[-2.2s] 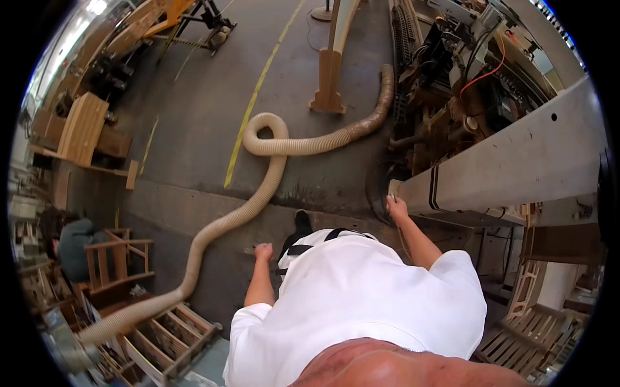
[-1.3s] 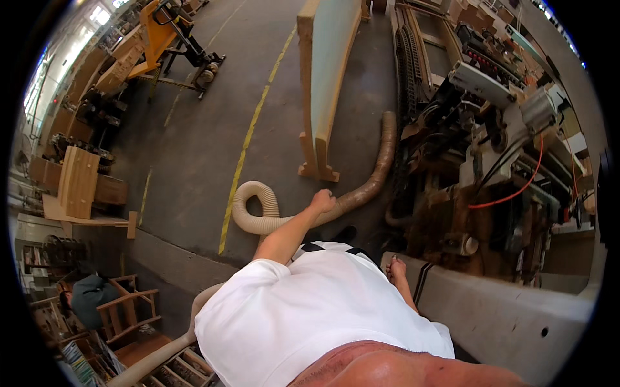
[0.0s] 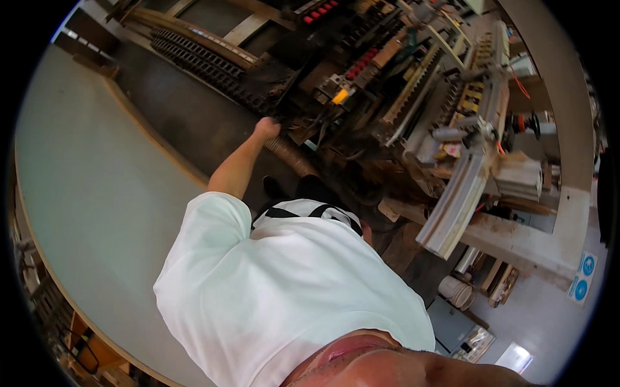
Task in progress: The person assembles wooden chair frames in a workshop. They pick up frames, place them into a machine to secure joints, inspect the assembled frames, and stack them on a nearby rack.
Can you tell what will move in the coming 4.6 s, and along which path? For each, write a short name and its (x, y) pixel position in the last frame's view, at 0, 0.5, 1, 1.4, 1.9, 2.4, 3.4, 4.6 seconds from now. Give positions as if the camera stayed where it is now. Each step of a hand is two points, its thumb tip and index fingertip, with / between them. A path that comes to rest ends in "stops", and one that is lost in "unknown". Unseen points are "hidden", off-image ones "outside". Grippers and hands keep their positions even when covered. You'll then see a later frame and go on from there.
thin air hose with metal coupler: hidden (338, 179) (297, 148) (241, 103) (199, 94) (200, 85) (219, 82) (254, 31)
left hand: (277, 126)/(273, 126) (216, 136)/(212, 136) (166, 105)/(166, 109) (171, 57)/(171, 58) (192, 34)/(192, 34) (213, 8)/(216, 7) (300, 16)/(303, 17) (280, 8)/(274, 10)
right hand: (359, 219)/(358, 218) (330, 173)/(332, 174) (276, 127)/(278, 129) (218, 78)/(221, 79) (185, 70)/(190, 72) (191, 68)/(198, 72) (213, 69)/(216, 75) (252, 20)/(251, 20)

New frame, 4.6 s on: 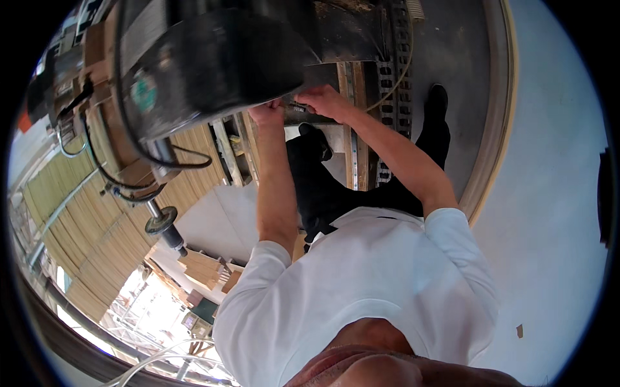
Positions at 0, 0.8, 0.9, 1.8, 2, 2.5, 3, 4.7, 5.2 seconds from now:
thin air hose with metal coupler: (304, 106) (297, 106) (295, 108) (272, 111) (280, 102) (277, 66) (277, 66) hidden hidden
short yellow air tube: (271, 103) (241, 110) (239, 112) (228, 114) (245, 106) (251, 67) (251, 67) hidden hidden
left hand: (247, 88)/(257, 89) (233, 100)/(245, 96) (234, 101)/(246, 98) (225, 100)/(233, 106) (230, 100)/(238, 96) (291, 147)/(285, 149) (365, 121)/(360, 125) unknown
right hand: (300, 97)/(301, 102) (297, 108)/(305, 116) (295, 111)/(303, 120) (254, 120)/(274, 120) (273, 113)/(282, 86) (453, 98)/(458, 94) (501, 25)/(504, 29) unknown

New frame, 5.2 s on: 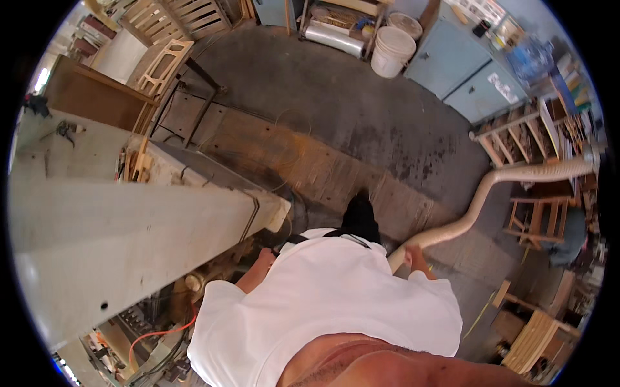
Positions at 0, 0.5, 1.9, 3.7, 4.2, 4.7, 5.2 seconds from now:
left hand: (276, 253)/(273, 254) (302, 175)/(300, 176) (180, 23)/(182, 24) (117, 114)/(119, 114) (100, 161)/(101, 158) (106, 171)/(107, 170) (104, 190)/(105, 189)
right hand: (407, 241)/(404, 244) (381, 79)/(381, 80) outside/(209, 1) (98, 117)/(98, 115) (84, 165)/(85, 164) (84, 207)/(85, 206) (83, 251)/(86, 253)

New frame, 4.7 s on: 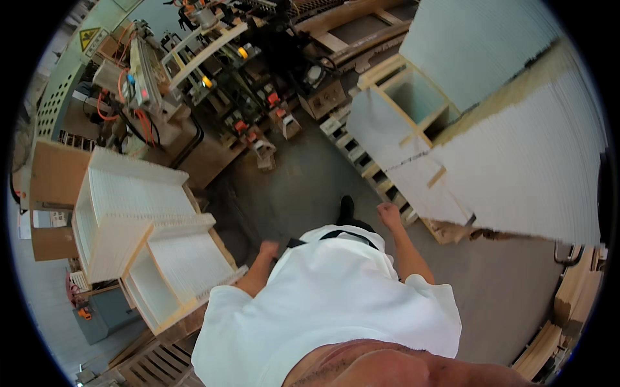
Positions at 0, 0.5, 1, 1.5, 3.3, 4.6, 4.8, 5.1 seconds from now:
left hand: (276, 245)/(275, 247) (266, 207)/(266, 210) (259, 187)/(260, 189) (263, 159)/(267, 158) (275, 183)/(274, 184) (265, 150)/(267, 155) (266, 143)/(269, 147) (269, 147)/(271, 152)
right hand: (377, 208)/(378, 211) (324, 91)/(329, 92) outside outside outside outside outside outside

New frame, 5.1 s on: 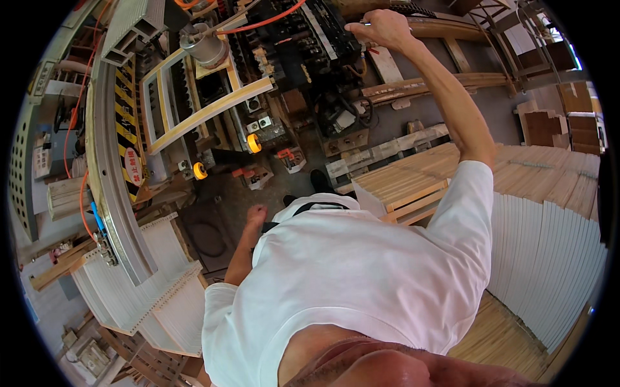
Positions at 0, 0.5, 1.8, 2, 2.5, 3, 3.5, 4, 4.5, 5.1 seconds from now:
left hand: (265, 207)/(267, 211) (264, 210)/(267, 214) (262, 207)/(265, 211) (263, 209)/(265, 213) (264, 208)/(266, 212) (263, 209)/(266, 216) (258, 219)/(261, 222) (248, 218)/(249, 221) (267, 209)/(264, 214) (305, 225)/(302, 225)
right hand: (348, 29)/(368, 24) (351, 9)/(368, 13) outside (346, 1)/outside outside outside outside (395, 108)/(401, 95) (386, 281)/(391, 276) unknown

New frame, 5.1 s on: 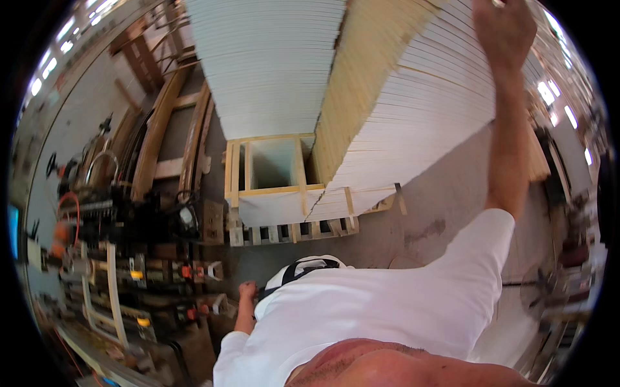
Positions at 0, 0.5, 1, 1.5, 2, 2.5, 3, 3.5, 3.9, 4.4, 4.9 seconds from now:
wooden chair frame: (102, 295) (102, 295) (102, 295) (102, 295) (102, 295) (102, 295) (102, 295) (104, 312) (105, 310) (119, 310) (156, 324)
wooden chair frame: hidden outside outside (111, 271) (125, 315) (106, 312) (95, 309) stops
left hand: (252, 281)/(254, 284) (255, 300)/(260, 301) (244, 315)/(245, 314) (124, 309)/(123, 286) (149, 342)/(146, 334) (130, 340)/(128, 331) (123, 325)/(125, 315) (121, 332)/(119, 315) (125, 327)/(120, 312) (138, 322)/(135, 309) (191, 342)/(188, 330)
right hand: outside outside outside (134, 238)/(120, 247) (151, 305)/(140, 301) (124, 301)/(117, 302) (114, 305)/(109, 309) (115, 305)/(111, 310) (113, 304)/(110, 307) (111, 303)/(106, 305) (107, 302)/(105, 303)

